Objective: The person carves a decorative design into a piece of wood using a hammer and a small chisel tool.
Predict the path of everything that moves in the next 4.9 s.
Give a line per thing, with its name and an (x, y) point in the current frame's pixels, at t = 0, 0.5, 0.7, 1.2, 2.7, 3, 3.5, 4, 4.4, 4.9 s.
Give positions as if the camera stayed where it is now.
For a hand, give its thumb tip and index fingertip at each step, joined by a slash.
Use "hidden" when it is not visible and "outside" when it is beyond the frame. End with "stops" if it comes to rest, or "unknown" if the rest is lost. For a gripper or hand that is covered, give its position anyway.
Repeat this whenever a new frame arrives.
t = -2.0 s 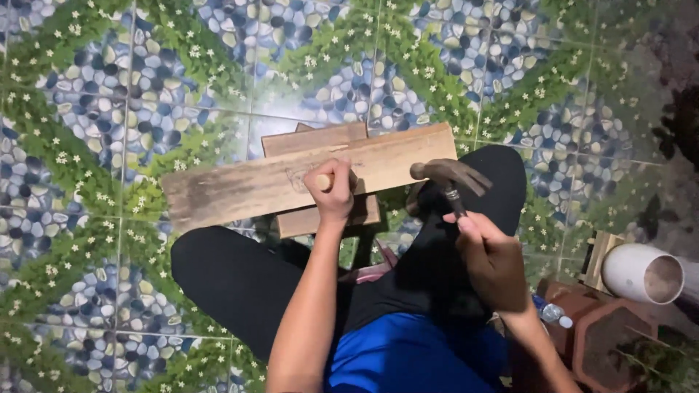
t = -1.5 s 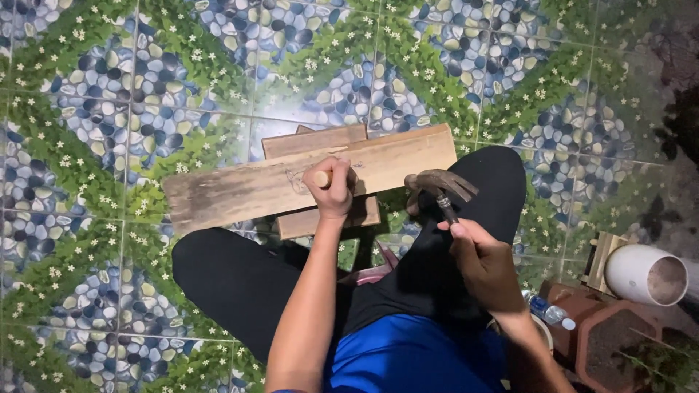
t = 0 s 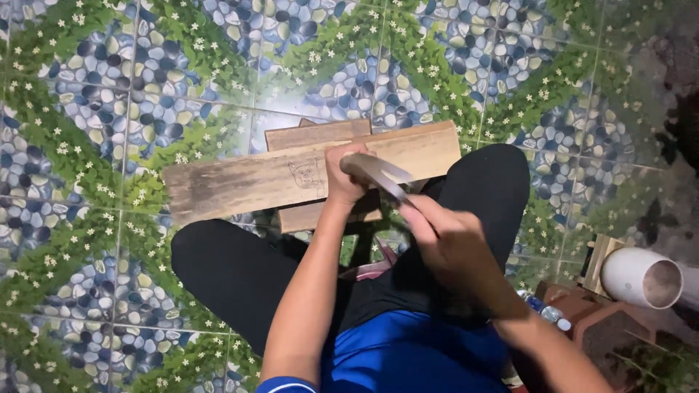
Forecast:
claw hammer: (398, 196) (439, 183) (443, 187) (441, 189) (438, 184) (439, 188) (435, 189) (427, 185) (419, 170) (412, 186)
small wooden-handled chisel: (346, 165) (326, 160) (325, 156) (328, 156) (327, 168) (326, 165) (343, 161) (348, 161) (344, 163) (352, 157)
left hand: (380, 156)/(361, 171) (349, 149)/(346, 173) (352, 147)/(346, 171) (354, 147)/(350, 169) (351, 157)/(347, 181) (353, 153)/(348, 177) (367, 153)/(352, 174) (369, 153)/(354, 174) (366, 158)/(353, 176) (379, 154)/(358, 171)
right hand: (407, 214)/(398, 213) (455, 212)/(435, 211) (457, 213)/(437, 215) (456, 215)/(436, 217) (452, 209)/(431, 208) (451, 213)/(433, 214) (448, 212)/(429, 214) (441, 211)/(423, 210) (435, 193)/(412, 195) (427, 208)/(415, 224)

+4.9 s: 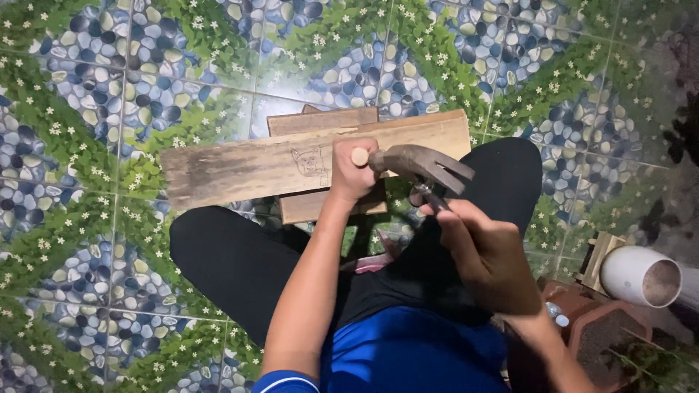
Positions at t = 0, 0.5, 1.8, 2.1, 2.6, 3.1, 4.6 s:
claw hammer: (424, 190) (423, 209) (413, 188) (461, 193) (468, 196) (464, 196) (449, 197)
small wooden-handled chisel: (359, 156) (363, 156) hidden (345, 161) (352, 155) (343, 160) (347, 151)
left hand: (387, 154)/(364, 171) (389, 155)/(367, 170) (390, 167)/(374, 172) (369, 161)/(353, 176) (373, 158)/(356, 173) (367, 163)/(354, 176) (376, 153)/(363, 168)
right hand: (439, 214)/(425, 228) (428, 238)/(425, 237) (422, 209)/(414, 210) (470, 217)/(446, 216) (476, 220)/(451, 221) (472, 217)/(447, 221) (457, 216)/(435, 220)

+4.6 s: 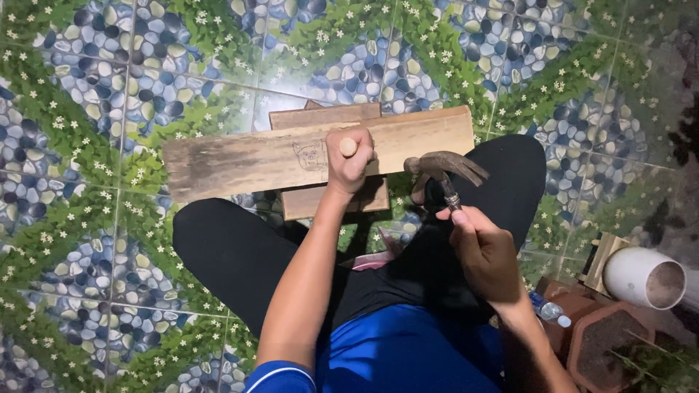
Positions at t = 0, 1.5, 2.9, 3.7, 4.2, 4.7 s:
claw hammer: (450, 193) (445, 191) (456, 191) (427, 184) (408, 183) (423, 184)
left hand: (377, 148)/(364, 163) (384, 145)/(373, 155) (370, 155)/(358, 173) (377, 158)/(362, 170) (392, 155)/(365, 158) (383, 149)/(364, 158)
right hand: (458, 212)/(435, 216) (455, 224)/(430, 219) (465, 213)/(443, 219) (426, 201)/(407, 207) (407, 212)/(403, 207) (426, 200)/(416, 216)

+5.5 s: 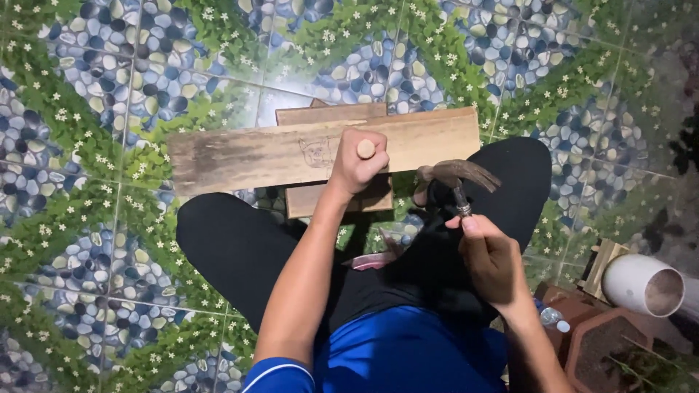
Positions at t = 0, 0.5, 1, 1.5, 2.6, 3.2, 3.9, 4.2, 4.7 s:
claw hammer: (461, 200) (456, 184) (437, 182) (416, 177) (470, 211) (477, 195) (424, 181) (456, 185) (461, 187)
small wooden-handled chisel: (366, 148) (365, 148) (367, 147) (368, 147) (338, 158) (359, 151) (364, 150) (364, 159) (356, 152)
left hand: (384, 156)/(371, 167) (385, 157)/(368, 167) (392, 159)/(378, 167) (396, 159)/(378, 164) (372, 148)/(352, 169) (383, 149)/(363, 166) (392, 156)/(373, 163) (387, 156)/(369, 173) (381, 148)/(364, 168)
right hand: (468, 219)/(448, 228) (464, 207)/(437, 213) (447, 207)/(428, 220) (418, 207)/(409, 196) (479, 233)/(456, 242) (481, 217)/(452, 221) (438, 207)/(423, 200) (464, 207)/(443, 220) (464, 206)/(441, 221)

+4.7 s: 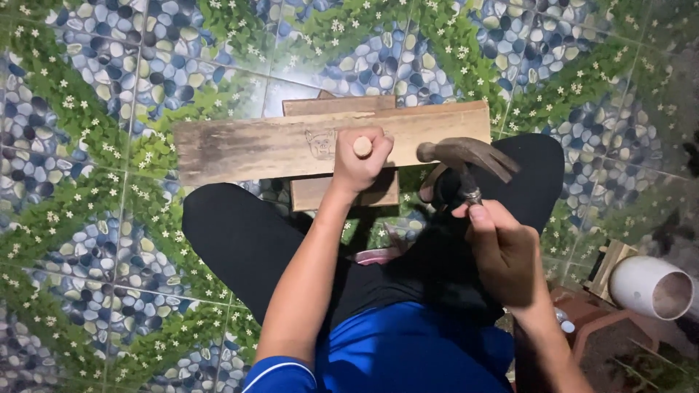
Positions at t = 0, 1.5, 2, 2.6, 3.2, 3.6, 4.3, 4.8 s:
claw hammer: (470, 186) (456, 167) (469, 176) (461, 178) (453, 175) (412, 167) (452, 173) (456, 179)
left hand: (389, 143)/(370, 163) (399, 149)/(378, 164) (386, 150)/(363, 167) (389, 153)/(367, 168) (395, 154)/(371, 166) (399, 158)/(375, 163) (394, 154)/(372, 167) (382, 151)/(359, 165)
right hand: (473, 205)/(448, 220) (465, 192)/(439, 205) (477, 198)/(452, 213) (468, 200)/(445, 214) (462, 195)/(439, 211) (427, 194)/(418, 207) (460, 196)/(440, 217) (462, 202)/(437, 220)

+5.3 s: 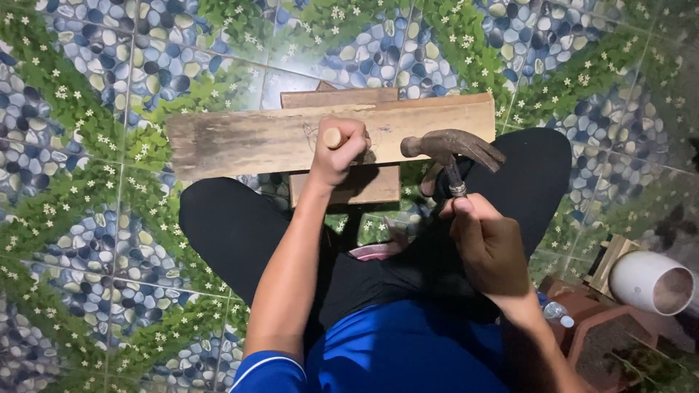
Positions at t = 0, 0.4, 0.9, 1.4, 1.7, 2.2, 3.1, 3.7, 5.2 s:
claw hammer: (454, 178) (452, 179) (453, 178) (456, 178) (463, 178) (464, 177) (461, 177) (423, 172) (459, 176)
small wooden-handled chisel: (332, 138) (323, 134) (344, 135) (389, 147) (369, 141) (367, 138) (365, 138) (368, 138) (333, 130)
left hand: (369, 140)/(348, 157) (360, 138)/(338, 155) (375, 140)/(352, 155) (407, 159)/(375, 165) (392, 146)/(366, 158) (388, 144)/(363, 156) (388, 143)/(363, 156) (395, 152)/(371, 158) (365, 132)/(343, 150)
right hand: (461, 198)/(434, 218) (460, 199)/(434, 219) (457, 198)/(435, 218) (461, 199)/(439, 220) (466, 199)/(444, 222) (469, 198)/(445, 221) (465, 196)/(441, 220) (437, 193)/(423, 218) (465, 199)/(443, 218)

